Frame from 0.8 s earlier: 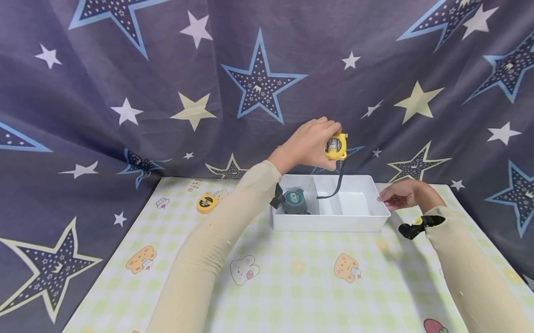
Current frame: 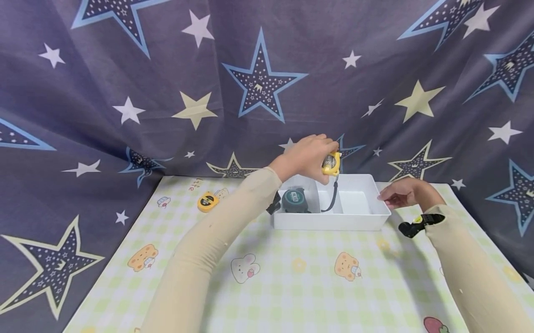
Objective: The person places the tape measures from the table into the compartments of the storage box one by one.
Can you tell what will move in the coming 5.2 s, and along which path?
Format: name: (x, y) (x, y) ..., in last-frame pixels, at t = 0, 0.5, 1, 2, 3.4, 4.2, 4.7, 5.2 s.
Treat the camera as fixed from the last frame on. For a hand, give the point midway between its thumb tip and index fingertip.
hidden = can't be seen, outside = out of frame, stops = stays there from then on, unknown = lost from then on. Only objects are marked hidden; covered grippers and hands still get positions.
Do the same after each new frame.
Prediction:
yellow tape measure with black strap: (331, 163) (333, 174) (334, 180) (320, 177) (333, 185) (333, 187) (331, 189) (330, 190)
left hand: (324, 166) (325, 177) (328, 180) (315, 178) (325, 186) (325, 188) (322, 190) (322, 191)

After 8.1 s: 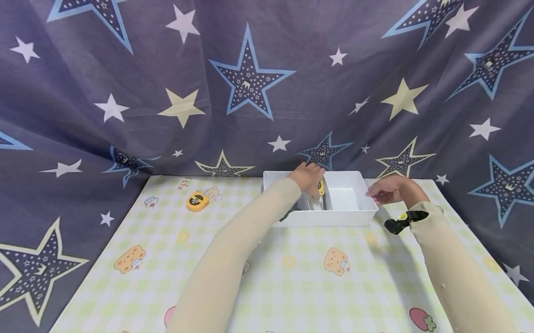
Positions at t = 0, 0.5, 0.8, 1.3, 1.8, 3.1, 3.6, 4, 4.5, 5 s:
yellow tape measure with black strap: (320, 187) (320, 189) (320, 190) (320, 192) (320, 194) (319, 197) stops
left hand: (313, 185) (312, 185) (312, 187) (312, 190) (312, 190) (316, 185) (312, 183) (309, 185) (289, 179) (251, 179)

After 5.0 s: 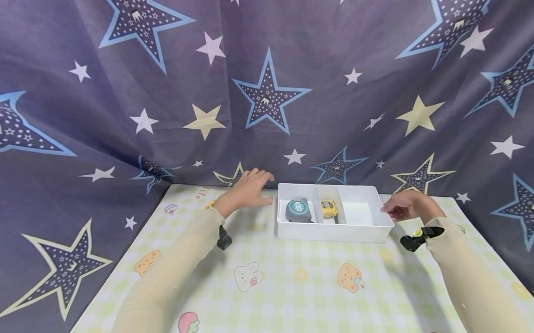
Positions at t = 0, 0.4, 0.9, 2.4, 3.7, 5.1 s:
left hand: (266, 189) (240, 195) (218, 203) (210, 211) stops

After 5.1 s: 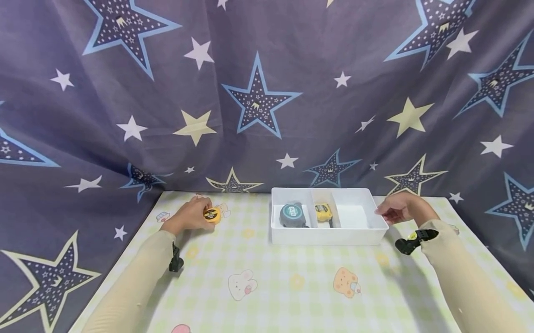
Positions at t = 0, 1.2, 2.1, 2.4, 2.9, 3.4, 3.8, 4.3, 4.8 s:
rounded orange-yellow tape measure: (212, 216) (213, 215) (215, 210) (219, 209) (225, 207) (232, 200) (245, 193) (269, 181) (297, 174)
left hand: (207, 219) (207, 217) (210, 212) (215, 210) (221, 208) (228, 202) (239, 195) (262, 183) (289, 176)

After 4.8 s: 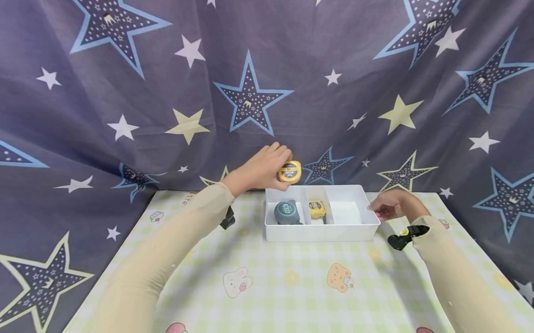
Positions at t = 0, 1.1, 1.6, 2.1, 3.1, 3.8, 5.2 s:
rounded orange-yellow tape measure: (290, 172) (352, 165) (361, 175) (360, 184) (356, 194) (353, 198) (352, 203)
left hand: (282, 174) (343, 166) (352, 174) (352, 182) (347, 191) (344, 194) (345, 199)

